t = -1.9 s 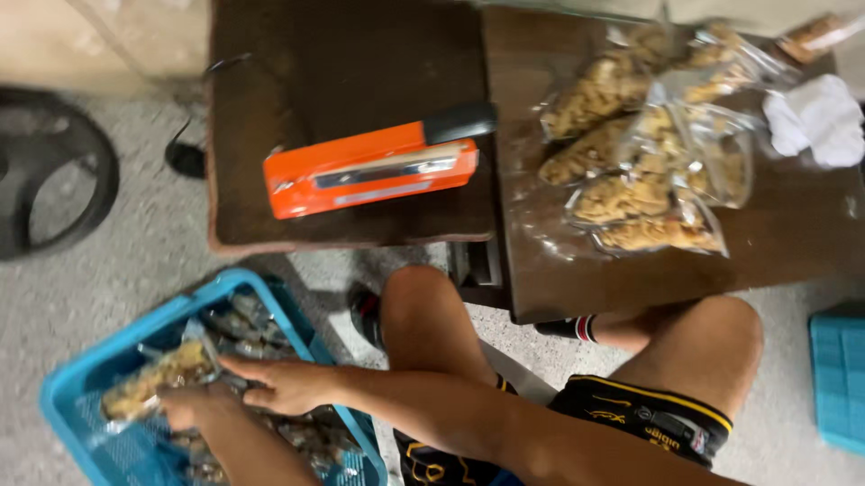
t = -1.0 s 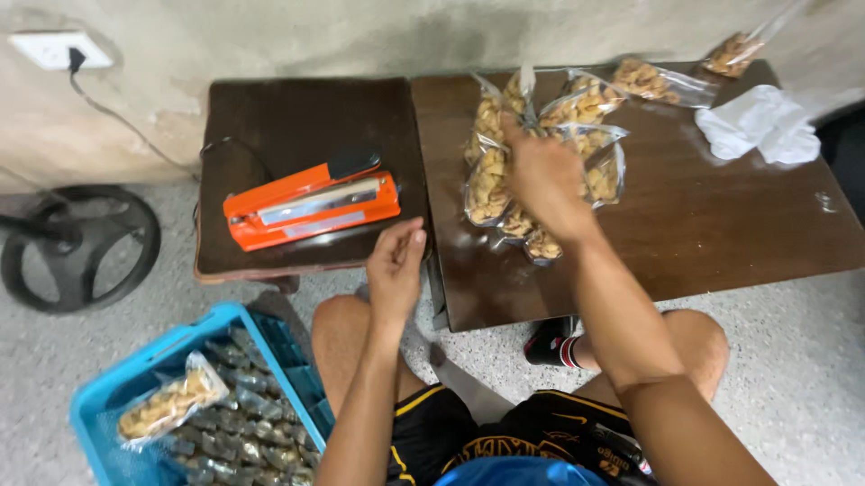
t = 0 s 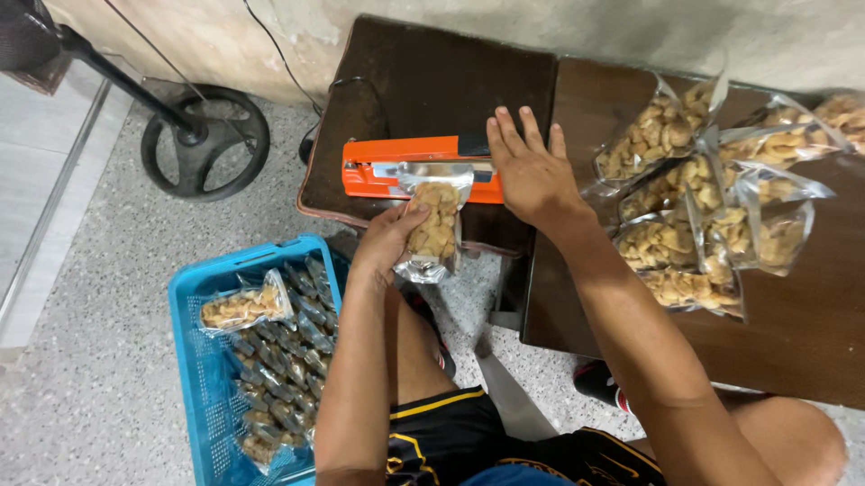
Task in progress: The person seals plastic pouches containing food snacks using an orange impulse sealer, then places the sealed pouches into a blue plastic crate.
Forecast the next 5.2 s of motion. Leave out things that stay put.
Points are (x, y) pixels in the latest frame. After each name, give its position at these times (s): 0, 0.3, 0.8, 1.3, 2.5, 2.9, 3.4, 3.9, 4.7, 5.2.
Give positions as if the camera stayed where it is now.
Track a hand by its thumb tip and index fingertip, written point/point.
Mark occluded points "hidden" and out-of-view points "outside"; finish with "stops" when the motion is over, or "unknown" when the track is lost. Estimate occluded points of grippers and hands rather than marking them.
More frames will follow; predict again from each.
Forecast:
clear snack pouch: (432, 223) (429, 215) (428, 215) (428, 216) (398, 314) (321, 335) (243, 350) (252, 345) stops
clear snack pouch: (655, 244) (655, 244) (655, 244) (655, 244) (655, 244) (655, 244) (655, 244) (655, 244) (506, 241) (441, 220)
left hand: (425, 207)/(434, 207) (423, 191)/(430, 194) (424, 192)/(432, 193) (424, 196)/(429, 201) (372, 355)/(363, 290) (301, 361)/(258, 313) (264, 350)/(262, 322) (391, 263)/(395, 249) (509, 239)/(510, 220) (431, 192)/(451, 209)
right hand: (500, 166)/(493, 120) (506, 168)/(494, 125) (507, 168)/(493, 129) (509, 177)/(495, 129) (395, 278)/(402, 255) (320, 326)/(329, 324) (299, 342)/(281, 331) (490, 246)/(516, 225) (536, 179)/(547, 141) (501, 171)/(482, 120)

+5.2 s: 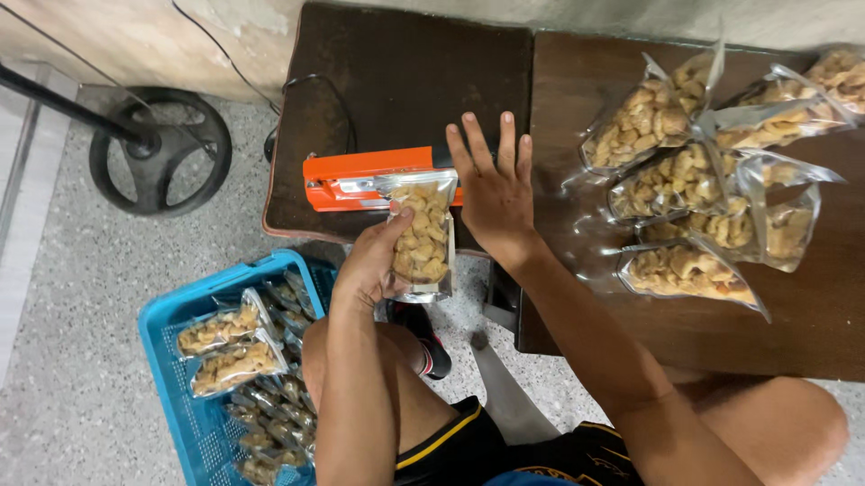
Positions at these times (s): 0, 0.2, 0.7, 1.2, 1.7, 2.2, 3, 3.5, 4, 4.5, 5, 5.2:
clear snack pouch: (420, 234) (420, 234) (415, 238) (411, 238) (412, 234) (413, 231) (359, 343) (261, 413) (267, 395) stops
clear snack pouch: (689, 274) (689, 274) (689, 274) (689, 274) (689, 274) (689, 274) (689, 274) (689, 274) (689, 274) (647, 248) (529, 247) (496, 240)
left hand: (406, 209)/(429, 223) (404, 207)/(427, 225) (399, 205)/(422, 219) (396, 207)/(415, 220) (400, 206)/(416, 222) (419, 223)/(412, 210) (360, 407)/(315, 349) (266, 416)/(261, 390) (304, 345)/(300, 333) (568, 271)/(556, 266) (553, 277)/(537, 214) (517, 252)/(507, 213)
right hand: (479, 181)/(454, 129) (482, 180)/(457, 131) (480, 183)/(457, 142) (487, 188)/(459, 146) (485, 187)/(458, 144) (488, 193)/(458, 140) (342, 344)/(331, 331) (312, 439)/(284, 419) (332, 382)/(298, 351) (705, 260)/(717, 253) (601, 218)/(592, 204) (542, 182)/(540, 167)

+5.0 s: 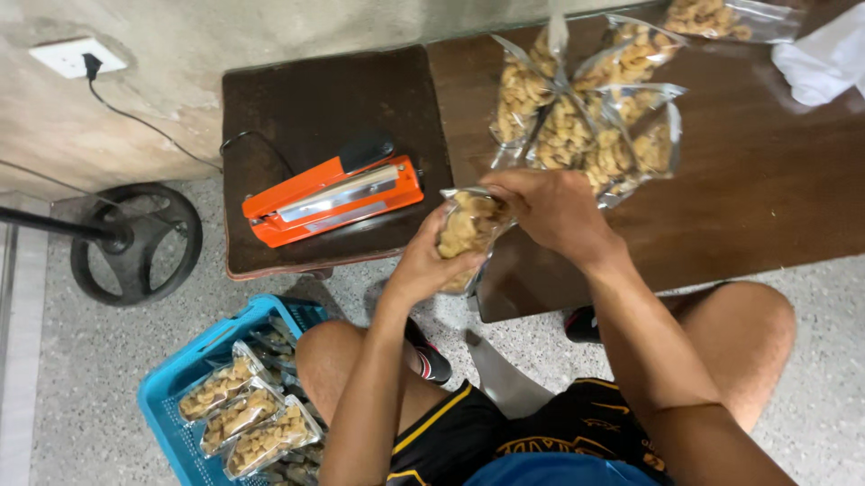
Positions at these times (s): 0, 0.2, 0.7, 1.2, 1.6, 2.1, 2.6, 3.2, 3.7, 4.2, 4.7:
clear snack pouch: (468, 235) (438, 236) (385, 247) (373, 252) (374, 253) (369, 245) (366, 264) (342, 383) (330, 467) (292, 463) (275, 475)
left hand: (481, 254)/(457, 202) (443, 240)/(432, 207) (354, 222)/(369, 226) (342, 221)/(360, 224) (342, 223)/(354, 226) (341, 220)/(349, 216) (343, 258)/(357, 251) (328, 443)/(288, 403) (289, 482)/(288, 439) (269, 480)/(256, 450) (430, 288)/(416, 285)
right hand: (496, 189)/(486, 179) (442, 170)/(438, 158) (419, 173)/(378, 138) (420, 177)/(388, 147) (421, 177)/(388, 149) (422, 180)/(386, 147) (421, 194)/(383, 141) (312, 392)/(314, 387) (344, 464)/(317, 442) (324, 449)/(287, 429) (482, 227)/(486, 194)

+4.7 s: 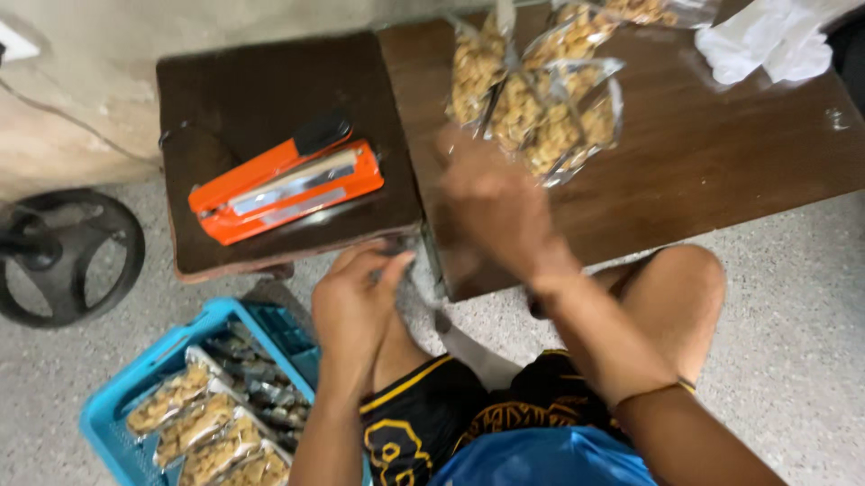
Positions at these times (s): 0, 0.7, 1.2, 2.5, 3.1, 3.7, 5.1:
orange impulse sealer: (286, 188) (286, 188) (298, 183) (301, 186) (304, 176) (307, 188) (307, 188)
clear snack pouch: (515, 112) (443, 220) (360, 232) (348, 232) (355, 248) (369, 359) outside
left hand: (402, 257)/(387, 256) (446, 228)/(444, 186) (330, 201)/(343, 194) (322, 196)/(333, 188) (344, 230)/(346, 219) (369, 379)/(355, 331) (288, 448)/(284, 451)
right hand: (450, 195)/(453, 162) (476, 140)/(467, 134) (390, 158)/(353, 114) (401, 170)/(361, 125) (405, 164)/(363, 114) (335, 308)/(326, 303) (304, 453)/(269, 438)

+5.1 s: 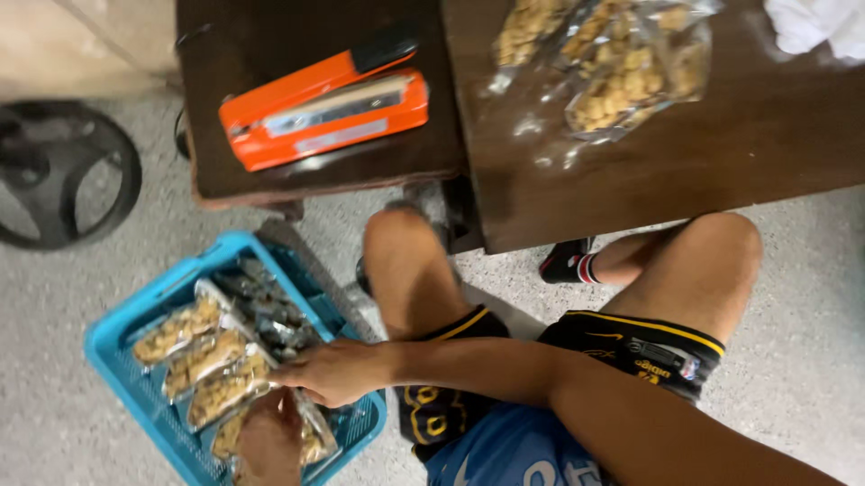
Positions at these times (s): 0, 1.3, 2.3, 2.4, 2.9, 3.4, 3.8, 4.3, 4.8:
clear snack pouch: (300, 435) (263, 455) stops
clear snack pouch: (615, 92) (418, 185) (371, 164) (371, 165) (373, 162) (402, 181) (456, 219) (423, 231) (191, 320)
left hand: (292, 390)/(287, 393) (421, 170)/(413, 171) (364, 135)/(370, 142) (364, 136)/(367, 143) (365, 136)/(366, 137) (413, 170)/(376, 153) (481, 222)/(445, 177) (424, 237)/(397, 202) (197, 315)/(183, 321)
right hand: (315, 392)/(278, 375) (478, 79)/(451, 19) (441, 97)/(409, 52) (441, 98)/(409, 53) (441, 95)/(410, 51) (448, 102)/(429, 37) (464, 135)/(444, 134) (470, 127)/(433, 115) (302, 327)/(271, 298)

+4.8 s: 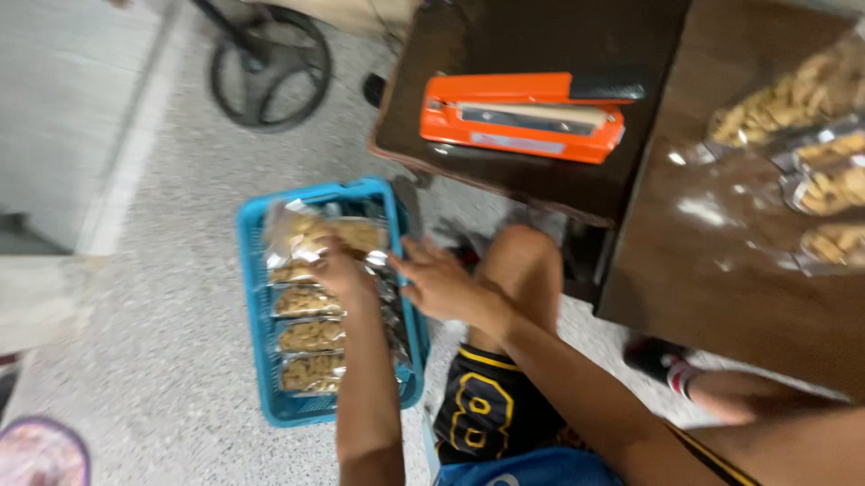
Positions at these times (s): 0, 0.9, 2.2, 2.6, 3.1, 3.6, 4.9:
orange impulse sealer: (520, 116) (520, 116) (536, 109) (526, 112) (523, 111) (534, 108) (534, 101)
clear snack pouch: (322, 238) (363, 218) stops
clear snack pouch: (835, 246) (835, 246) (556, 173) (556, 168) (553, 167) (562, 173) (351, 259)
left hand: (329, 236)/(315, 235) (486, 162)/(518, 178) (537, 168)/(537, 148) (535, 161)/(535, 141) (530, 168)/(527, 145) (558, 172)/(540, 153) (400, 274)/(367, 253)
right hand: (405, 289)/(392, 252) outside (664, 127)/(653, 69) (654, 143)/(639, 85) (651, 146)/(639, 84) (660, 136)/(653, 73) (496, 252)/(481, 210)

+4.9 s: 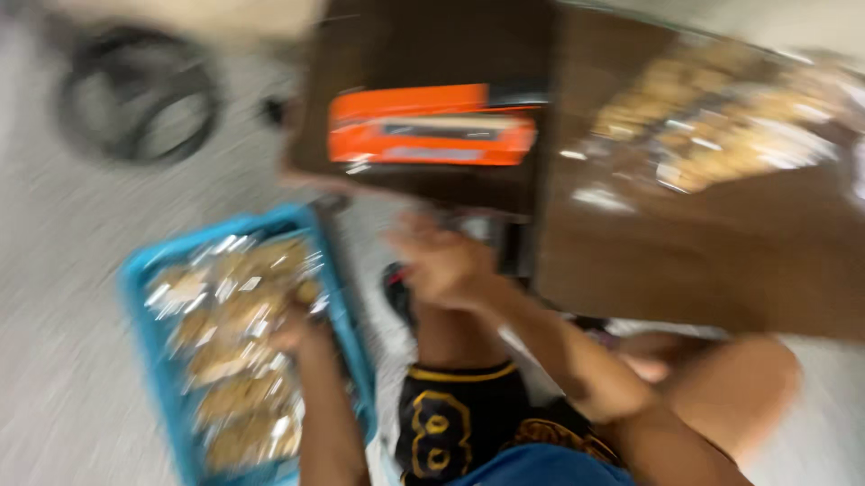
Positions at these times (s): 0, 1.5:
orange impulse sealer: (430, 127) (447, 134)
clear snack pouch: (270, 308) (327, 295)
clear snack pouch: (642, 101) (478, 190)
left hand: (328, 312)/(288, 297) (457, 185)/(463, 183)
right hand: (420, 276)/(398, 237) (578, 143)/(562, 83)

